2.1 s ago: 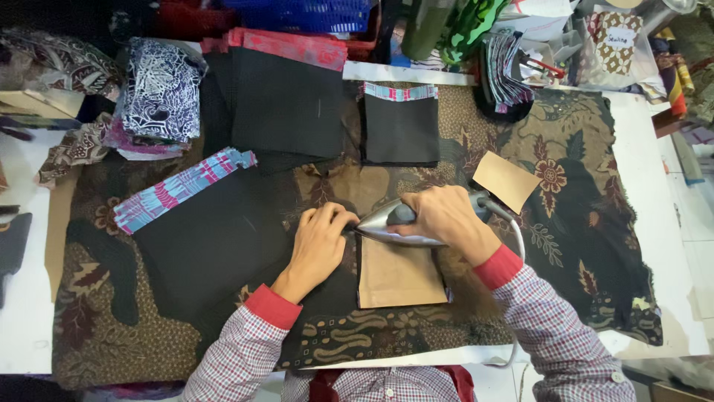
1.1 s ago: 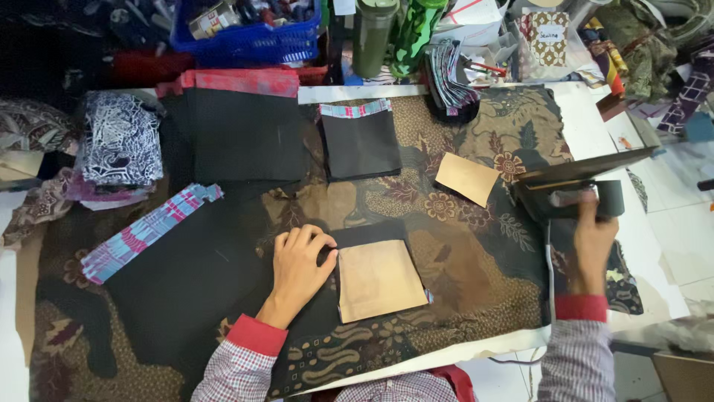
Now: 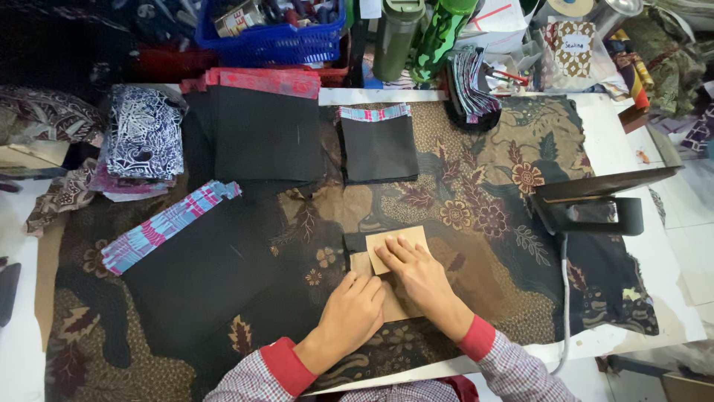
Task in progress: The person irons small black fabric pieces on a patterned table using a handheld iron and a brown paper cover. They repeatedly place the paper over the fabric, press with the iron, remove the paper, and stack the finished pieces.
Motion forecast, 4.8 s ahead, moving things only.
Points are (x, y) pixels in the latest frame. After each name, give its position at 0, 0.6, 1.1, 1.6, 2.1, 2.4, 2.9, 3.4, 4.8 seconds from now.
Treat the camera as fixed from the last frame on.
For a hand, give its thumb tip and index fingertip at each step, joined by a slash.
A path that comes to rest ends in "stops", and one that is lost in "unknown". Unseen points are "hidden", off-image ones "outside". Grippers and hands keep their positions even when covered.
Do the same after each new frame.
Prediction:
clothes iron: (595, 204) (595, 204) (595, 204) (595, 204) (595, 204) (595, 204) (595, 204) (595, 204) (563, 198)
large brown paper square: (393, 295) (395, 296) (395, 277) (394, 269) (306, 277) (303, 262) (304, 271) stops
small brown paper card: (397, 247) (364, 236) (469, 227) (492, 227) stops
black fabric piece with blue-pink trim: (357, 242) (357, 242) (357, 242) (426, 284) (413, 274) (407, 276) (419, 291) (484, 331) (389, 242)
left hand: (379, 308)/(377, 297) (388, 312)/(381, 306) (396, 320)/(391, 307) (381, 305)/(388, 290) (305, 337)/(307, 336) (316, 311)/(321, 292) (372, 345)/(369, 329) (415, 335)/(393, 266) (346, 228)/(348, 206)
right hand: (398, 271)/(381, 246) (362, 265)/(349, 241) (479, 255)/(472, 221) (441, 312)/(437, 297) (438, 321)/(426, 298) (440, 319)/(425, 300) (446, 308)/(438, 304) (473, 328)/(473, 303) (564, 209)/(584, 212)

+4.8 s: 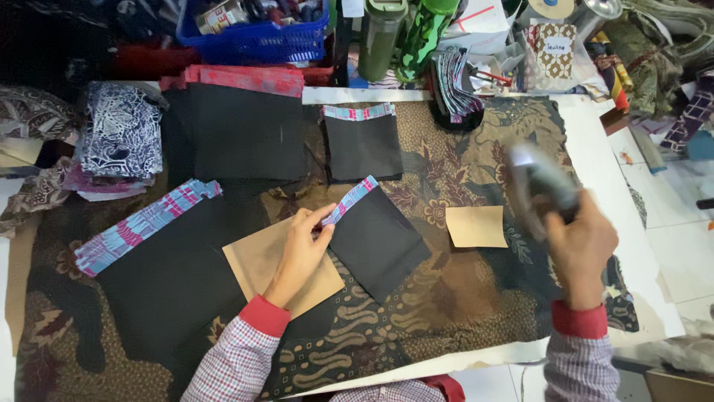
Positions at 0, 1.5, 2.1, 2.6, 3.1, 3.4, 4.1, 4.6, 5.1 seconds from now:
clothes iron: (543, 192) (546, 154) stops
left hand: (332, 226)/(334, 204) (321, 199)/(318, 186) (334, 160)/(322, 160) (326, 154)/(318, 160) (314, 111)/(307, 116) (325, 109)/(310, 107) (322, 108)/(310, 102) (326, 108)/(314, 98) (342, 143)/(337, 109)
right hand: (545, 203)/(565, 205) (561, 155)/(558, 156) (444, 183)/(438, 171) (334, 145)/(330, 121) (336, 150)/(335, 124) (335, 152)/(334, 125) (331, 162)/(320, 157) (363, 137)/(350, 117) (351, 142)/(370, 105)

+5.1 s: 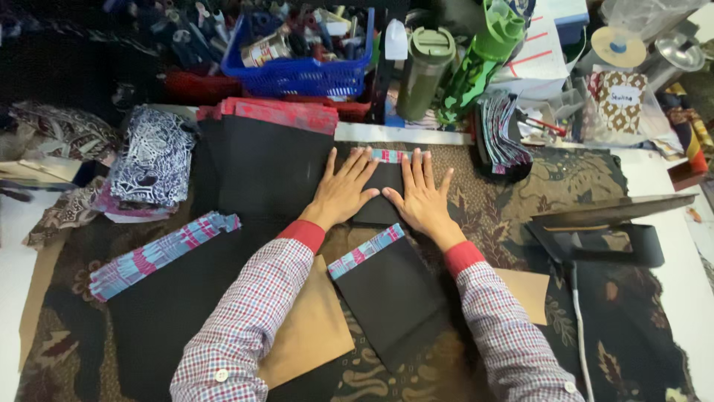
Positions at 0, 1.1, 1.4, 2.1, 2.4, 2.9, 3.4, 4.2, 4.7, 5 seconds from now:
black fabric piece with blue-pink trim: (387, 295) (397, 263) (397, 198) (394, 197) (396, 200) (398, 198) (400, 186) (399, 192) stops
left hand: (376, 194)/(374, 159) (360, 229)/(352, 230) (368, 157)/(365, 155) (362, 164)/(357, 150) (370, 231)/(370, 221) (386, 229)/(383, 216) (375, 212)/(374, 202) (370, 210)/(365, 202) (363, 208)/(366, 204) (357, 229)/(365, 227)
right hand: (386, 192)/(408, 155) (430, 221)/(429, 224) (435, 171)/(434, 175) (440, 181)/(447, 175) (434, 233)/(435, 222) (428, 212)/(424, 204) (437, 192)/(431, 189) (436, 194)/(431, 192) (438, 217)/(436, 210) (439, 232)/(431, 224)

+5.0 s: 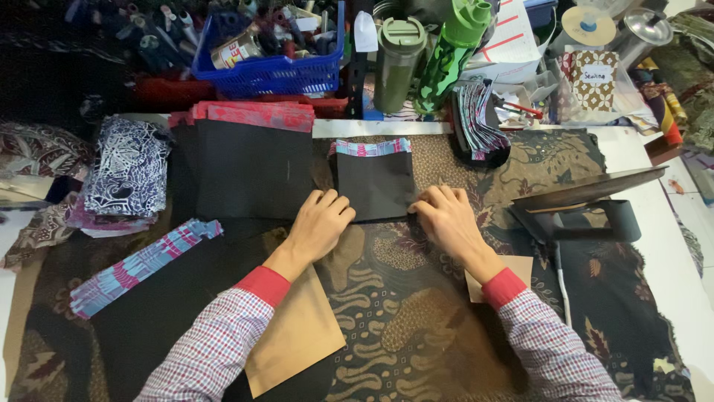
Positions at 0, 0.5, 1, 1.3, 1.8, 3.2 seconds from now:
black fabric piece with blue-pink trim: (374, 181) (387, 183) (387, 183) (386, 179) (337, 178) (337, 178)
left hand: (338, 219)/(346, 216) (379, 183)/(366, 143) (383, 192)/(361, 146) (380, 188)/(362, 139) (419, 330)/(403, 278) outside
right hand: (421, 216)/(413, 208) (403, 145)/(416, 150) (408, 145)/(417, 152) (415, 149)/(430, 147) (346, 220)/(356, 202) outside

